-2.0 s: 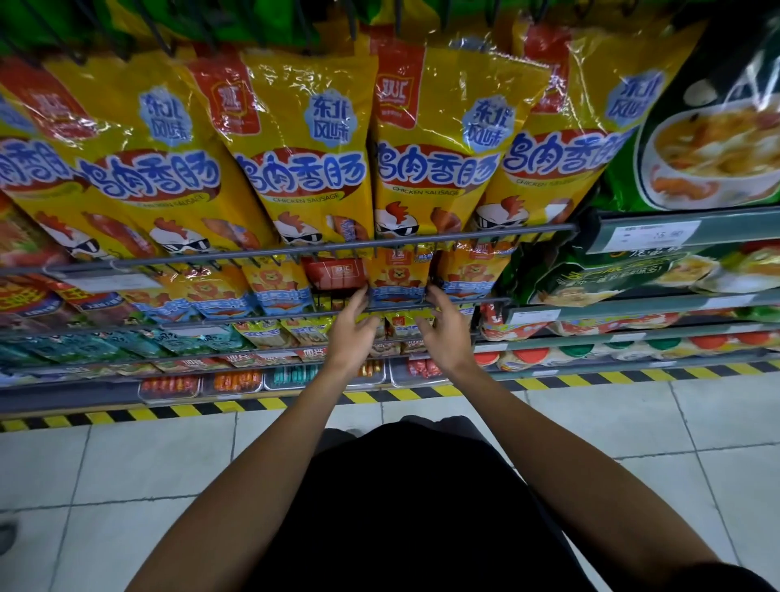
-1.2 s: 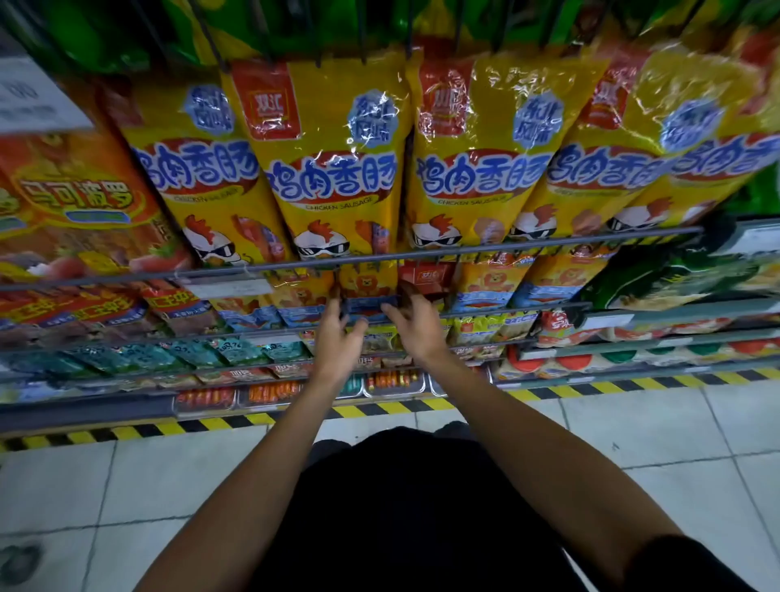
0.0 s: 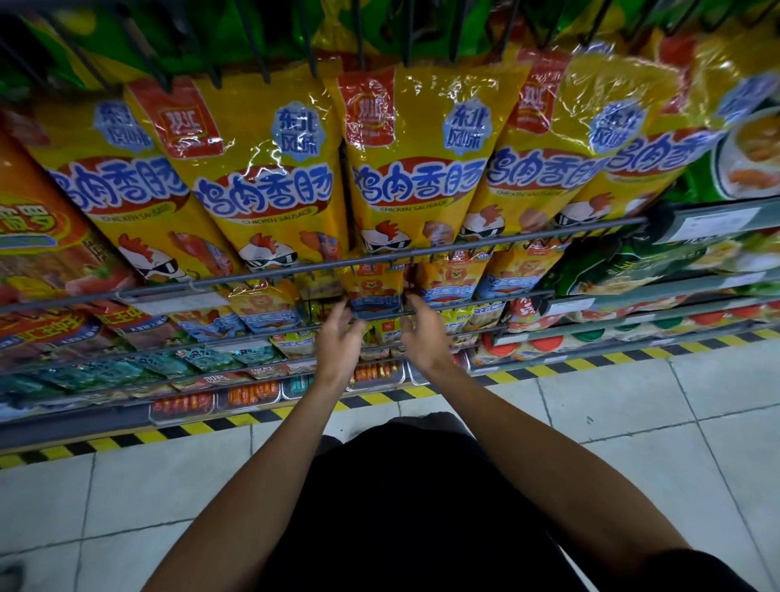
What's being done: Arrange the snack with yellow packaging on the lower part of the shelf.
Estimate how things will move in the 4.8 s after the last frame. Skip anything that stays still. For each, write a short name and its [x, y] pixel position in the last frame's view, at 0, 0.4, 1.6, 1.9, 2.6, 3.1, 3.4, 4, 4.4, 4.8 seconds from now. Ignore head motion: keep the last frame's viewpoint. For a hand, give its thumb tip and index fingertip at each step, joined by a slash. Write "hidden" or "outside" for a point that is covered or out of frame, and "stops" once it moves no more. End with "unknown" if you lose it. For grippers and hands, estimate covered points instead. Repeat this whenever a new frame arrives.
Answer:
yellow and blue sausage pack: [266, 305] [266, 305] [266, 305] [267, 303] [299, 299] stops
left hand: [363, 321]/[342, 299] [364, 325]/[344, 302] [248, 336]/[218, 313] [247, 331]/[227, 309] [274, 330]/[267, 301] [285, 326]/[273, 303] [281, 327]/[273, 306] [256, 343]/[243, 319] [197, 342]/[169, 319] [188, 351]/[179, 322]
right hand: [403, 316]/[406, 292] [398, 320]/[405, 294] [306, 326]/[315, 300] [281, 312]/[296, 321] [323, 309]/[335, 299] [321, 321]/[337, 297] [317, 327]/[336, 292] [323, 330]/[329, 308] [235, 339]/[251, 313] [210, 323]/[229, 328]

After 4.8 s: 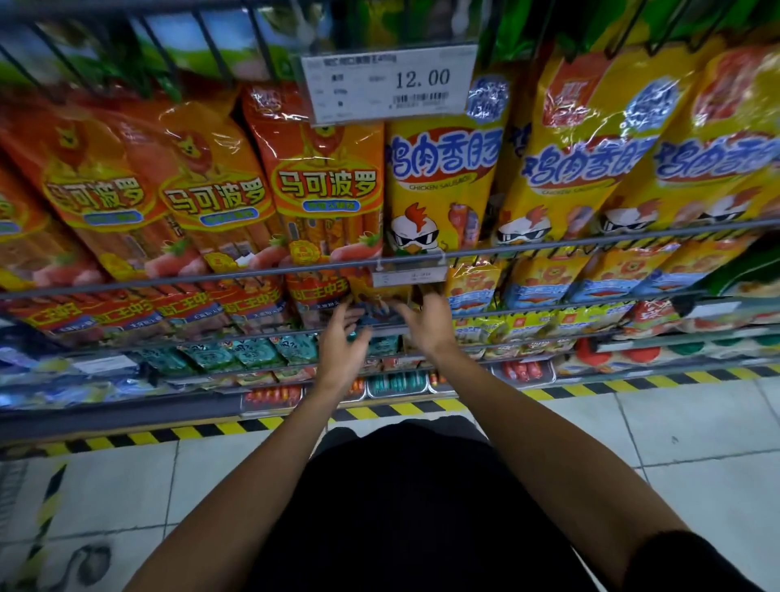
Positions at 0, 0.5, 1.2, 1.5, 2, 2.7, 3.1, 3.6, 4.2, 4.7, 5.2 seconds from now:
yellow and blue sausage pack: [383, 298] [384, 298] [394, 298] stops
left hand: [371, 328]/[356, 302] [370, 327]/[352, 300] [388, 325]/[363, 293] [389, 323]/[368, 295] [405, 303]/[379, 304] [384, 334]/[365, 302] [331, 355]/[321, 320] [292, 362]/[277, 322] [323, 334]/[297, 308] stops
right hand: [389, 303]/[405, 310] [379, 307]/[403, 293] [404, 308]/[418, 284] [415, 312]/[422, 299] [412, 304]/[419, 295] [419, 323]/[430, 299] [408, 340]/[407, 312] [340, 337]/[360, 303] [327, 337]/[351, 304] [331, 336]/[355, 301] [324, 339]/[349, 305]

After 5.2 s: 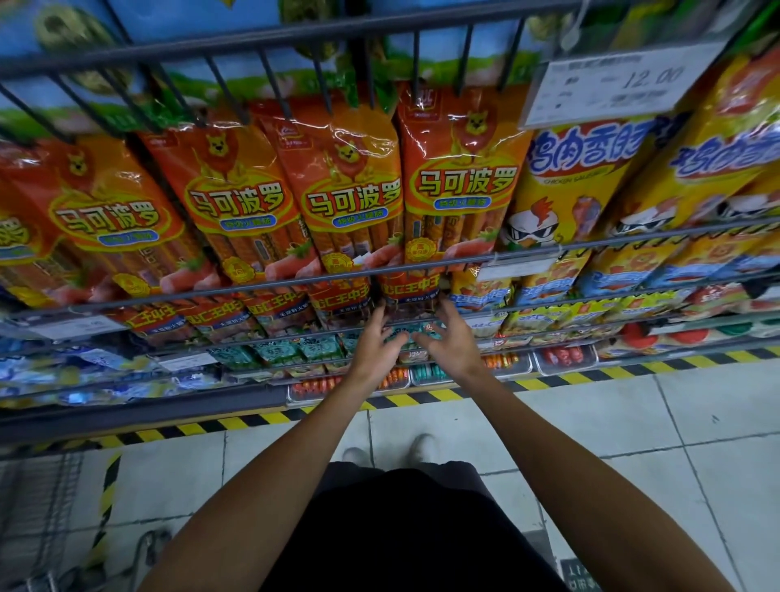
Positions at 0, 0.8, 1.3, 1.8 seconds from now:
left hand: [407, 331]/[380, 300] [327, 328]/[303, 310] [336, 328]/[319, 308] [319, 354]/[309, 320]
right hand: [411, 332]/[430, 297] [359, 334]/[372, 300] [351, 329]/[369, 296] [366, 339]/[378, 306]

